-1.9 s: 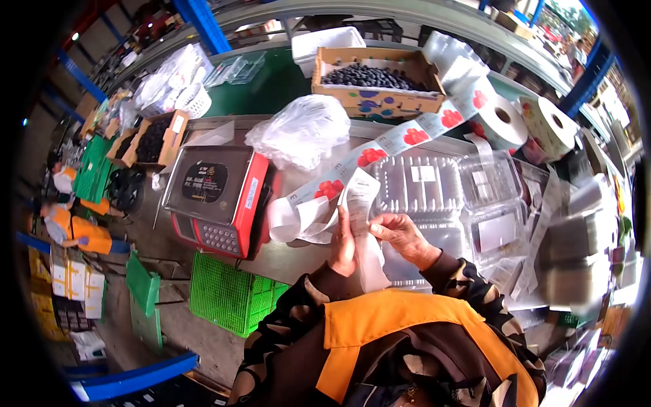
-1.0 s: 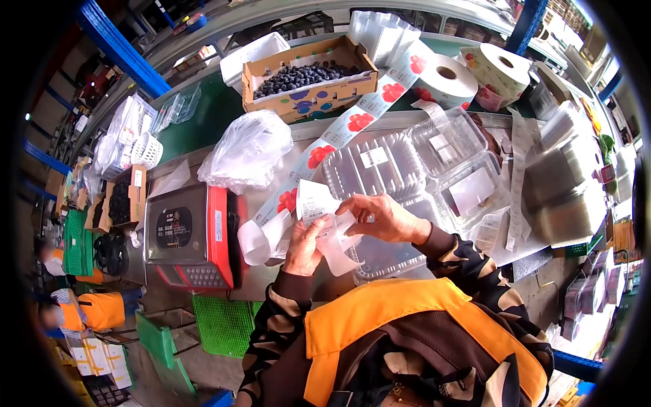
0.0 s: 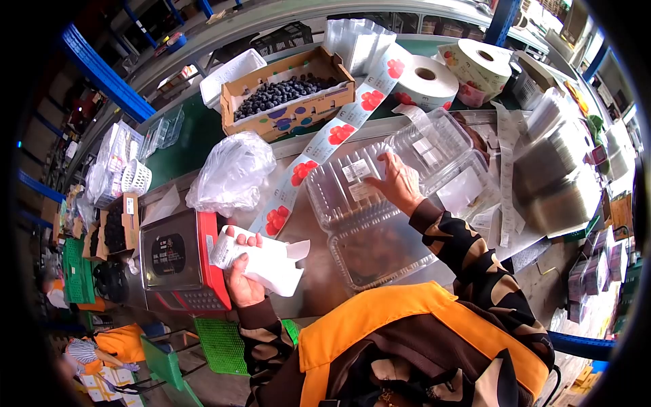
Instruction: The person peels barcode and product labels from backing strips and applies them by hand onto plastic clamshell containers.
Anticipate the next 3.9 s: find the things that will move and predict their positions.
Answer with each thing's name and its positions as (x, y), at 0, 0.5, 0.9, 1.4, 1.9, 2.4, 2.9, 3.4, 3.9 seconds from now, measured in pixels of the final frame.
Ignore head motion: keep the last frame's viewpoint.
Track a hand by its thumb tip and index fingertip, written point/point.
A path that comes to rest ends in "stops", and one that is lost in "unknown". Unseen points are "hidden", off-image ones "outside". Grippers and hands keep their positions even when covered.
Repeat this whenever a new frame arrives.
white barcode label strip: (254, 258) (222, 278) (142, 354) (208, 273) (201, 275) (219, 264) (191, 315) (248, 303) hidden
tomato product label strip: (334, 139) (334, 139) (300, 161) (274, 176) (272, 180) (303, 156) (276, 204) (382, 113) (382, 113)
cherry tomato product label: hidden hidden hidden (255, 226) (253, 230) (260, 213) (309, 175) (262, 254) (385, 238)
left hand: (248, 261)/(231, 228) (192, 274)/(191, 257) (138, 331)/(127, 320) (229, 258)/(225, 255) (230, 263)/(217, 254) (237, 258)/(225, 250) (192, 287)/(185, 289) (235, 284)/(244, 271) (354, 223)/(367, 213)
right hand: (370, 180)/(382, 164) (363, 175)/(359, 165) (274, 212)/(280, 219) (276, 207)/(271, 210) (262, 259)/(280, 257) (249, 251)/(262, 248) (325, 158)/(317, 151) (292, 209)/(287, 203) (410, 234)/(405, 231)

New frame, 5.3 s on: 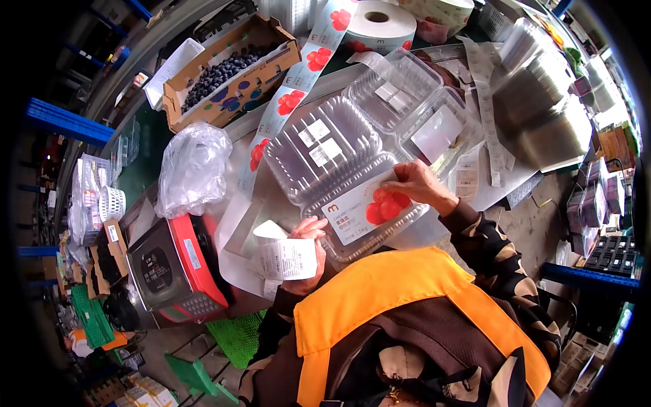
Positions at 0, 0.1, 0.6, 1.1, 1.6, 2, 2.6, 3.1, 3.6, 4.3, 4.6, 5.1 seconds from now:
white barcode label strip: (287, 256) (297, 254) (288, 247) (287, 199) (283, 248) (295, 228) (269, 221) (267, 217) (269, 211) (274, 207) (271, 210) (280, 224)
clear plastic clamshell: (341, 178) (341, 178) (350, 177) (346, 176) (347, 180) (413, 82) (417, 115) stops
cherry tomato product label: (366, 208) (367, 209) (354, 209) (348, 200) (388, 147) (430, 89) (434, 141) stops
small white barcode label: (324, 153) (324, 153) (324, 153) (324, 153) (324, 153) (360, 127) (398, 102) stops
small white barcode label: hidden hidden hidden hidden hidden hidden hidden (288, 227) (294, 213) (311, 132) stops
left hand: (319, 243)/(323, 235) (330, 242)/(335, 236) (325, 244)/(327, 234) (343, 214)/(346, 201) (321, 230)/(322, 217) (331, 229)/(331, 212) (232, 196)/(273, 160) (249, 211)/(256, 196) (268, 207)/(272, 197) (261, 210)/(258, 199) (266, 209)/(262, 198) (267, 210)/(266, 200)
right hand: (385, 186)/(385, 185) (382, 188)/(383, 185) (406, 168)/(415, 153) (380, 246)/(357, 239) (340, 199)/(331, 190) (484, 78)/(479, 76) (455, 111)/(466, 96) (300, 234)/(294, 214) (312, 224)/(309, 220) (287, 180)/(292, 175) (290, 227)/(298, 210) (314, 229)/(294, 208)

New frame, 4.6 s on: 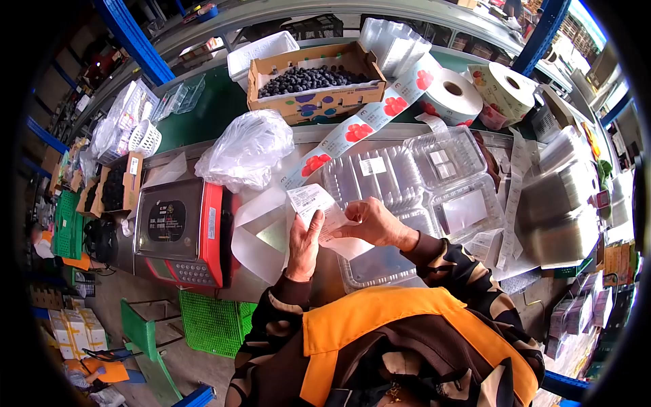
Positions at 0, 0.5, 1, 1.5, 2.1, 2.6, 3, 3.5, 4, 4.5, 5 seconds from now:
white barcode label strip: (323, 216) (330, 229) (332, 223) (334, 224) (184, 237) (209, 220) (232, 207) (257, 193) (268, 175) (301, 177) (217, 195)
tomato product label strip: (358, 130) (358, 130) (358, 130) (358, 130) (358, 130) (351, 132) (376, 115) (372, 120) (369, 128) (396, 113) (371, 105)
cherry tomato product label: hidden hidden hidden hidden hidden (305, 170) (309, 162) (306, 164) (327, 164) (362, 158) (489, 163)
small white barcode label: hidden (354, 241) (354, 236) (357, 236) (384, 187) stops
left hand: (321, 212)/(318, 202) (321, 214)/(321, 205) (330, 221)/(331, 210) (343, 232)/(341, 220) (141, 260)/(122, 222) (253, 200)/(252, 202) (284, 178)/(281, 170) (280, 182)/(275, 171) (289, 179)/(275, 169) (315, 172)/(314, 172) (233, 183)/(225, 181)
right hand: (336, 236)/(346, 225) (362, 244)/(351, 221) (364, 247)/(354, 227) (368, 250)/(369, 242) (386, 178)/(393, 175) (395, 180)/(402, 178) (315, 240)/(310, 235) (289, 185)/(288, 186) (365, 173)/(363, 193) (333, 185)/(346, 178) (504, 156)/(500, 167)

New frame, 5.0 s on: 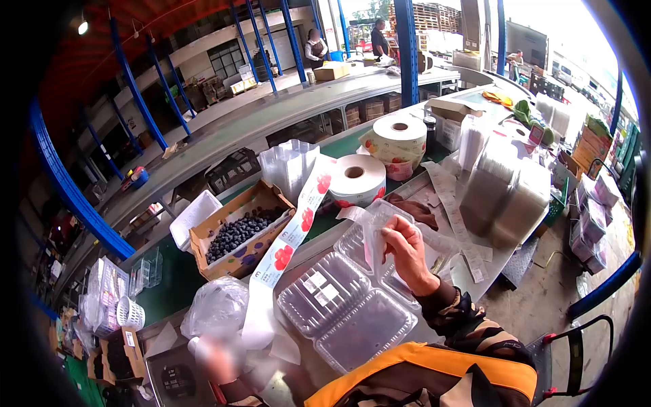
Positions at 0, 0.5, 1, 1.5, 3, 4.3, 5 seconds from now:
white barcode label strip: (209, 351) (287, 366) (264, 378) (313, 362) (310, 352) (285, 336) (302, 341)
clear plastic clamshell: (346, 310) (346, 310) (346, 310) (346, 310) (336, 312) (395, 249) (395, 249)
cherry tomato product label: (374, 242) (297, 321) (359, 310) (370, 334) hidden (417, 263) (417, 263)
small white barcode label: (314, 282) (314, 282) (314, 282) (314, 282) (312, 276) (367, 239) (367, 239)
small white barcode label: (327, 295) (327, 295) (327, 295) (327, 295) (324, 288) (378, 247) (378, 247)
small white barcode label: hidden hidden hidden hidden hidden (295, 339) (311, 281)
left hand: (216, 339)/(209, 338) (268, 361)/(262, 354) (257, 372)/(253, 363) (341, 366)/(346, 347) (333, 344)/(333, 335) (282, 336)/(284, 327) (284, 339)/(283, 334)
right hand: (384, 228)/(387, 238) (313, 291)/(312, 274) (358, 295)/(357, 294) (371, 322)/(371, 317) (334, 314)/(331, 309) (304, 344)/(290, 330) (312, 282)/(315, 270)

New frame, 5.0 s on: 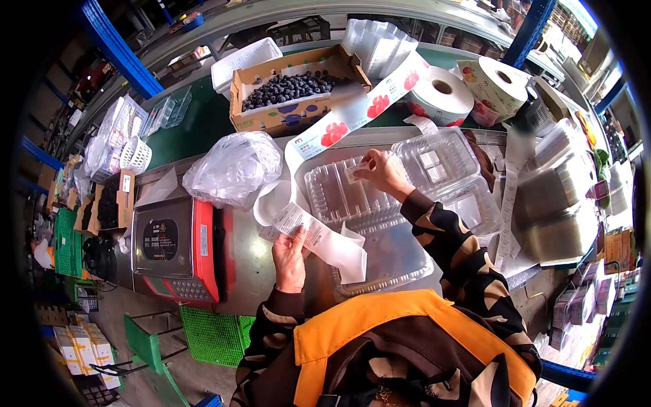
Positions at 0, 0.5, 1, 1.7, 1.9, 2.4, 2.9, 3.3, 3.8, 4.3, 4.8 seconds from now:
white barcode label strip: (320, 239) (328, 234) (331, 237) (265, 245) (161, 280) (248, 167) (255, 162) (291, 147) (244, 157) (287, 250) (284, 271)
tomato product label strip: (346, 120) (346, 120) (346, 120) (346, 120) (346, 120) (352, 117) (352, 116) (375, 101) (355, 101) (368, 120) (368, 120)
cherry tomato product label: hidden hidden hidden hidden hidden (320, 137) (324, 141) (346, 138) (443, 159) (346, 233) (397, 240)
small white barcode label: hidden (327, 232) (350, 232) (373, 181) (364, 189) stops
left hand: (302, 228)/(303, 222) (313, 223)/(315, 210) (319, 229)/(325, 217) (210, 248)/(202, 212) (135, 291)/(117, 257) (282, 144)/(274, 141) (293, 162)/(289, 153) (314, 161)/(315, 151) (267, 155)/(263, 151) (294, 232)/(299, 232) (296, 258)/(288, 255)
right hand: (358, 175)/(366, 162) (343, 230)/(343, 227) (357, 245)/(349, 227) (381, 179)/(383, 179) (366, 186)/(375, 181) (392, 180)/(398, 175) (375, 166)/(377, 161) (322, 161)/(332, 154) (460, 159)/(457, 170) (364, 207)/(361, 184) (414, 230)/(412, 227)

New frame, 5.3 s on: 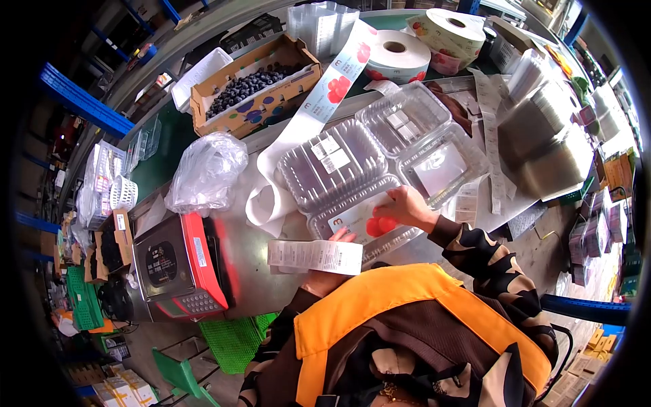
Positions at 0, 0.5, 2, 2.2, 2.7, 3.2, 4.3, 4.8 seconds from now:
white barcode label strip: (317, 256) (282, 243) (285, 237) (283, 222) (301, 215) (302, 213) (304, 212) (299, 219)
clear plastic clamshell: (349, 191) (354, 195) (428, 143) (420, 143) stops
cherry tomato product label: (366, 221) (362, 221) (447, 169) (437, 168) stops
small white barcode label: (324, 148) (324, 148) (399, 119) (392, 118) stops
small white barcode label: (335, 161) (335, 161) (407, 130) (401, 129) stops
small white barcode label: hidden hidden hidden hidden (302, 220) (310, 209) (315, 150) (315, 150)
small white barcode label: hidden hidden hidden hidden hidden hidden (303, 210) (322, 224)
left hand: (353, 259)/(353, 246) (315, 230)/(313, 227) (272, 208)/(284, 188) (256, 196)/(286, 171) (286, 209)/(293, 197) (296, 211)/(301, 203) (290, 211)/(286, 195) (291, 212)/(293, 206)
right hand: (377, 210)/(389, 205) (388, 259)/(364, 241) (478, 159)/(493, 150) (469, 135)/(483, 119) (319, 225)/(310, 203) (326, 224)/(324, 220) (317, 210)/(318, 209) (318, 208)/(321, 203)

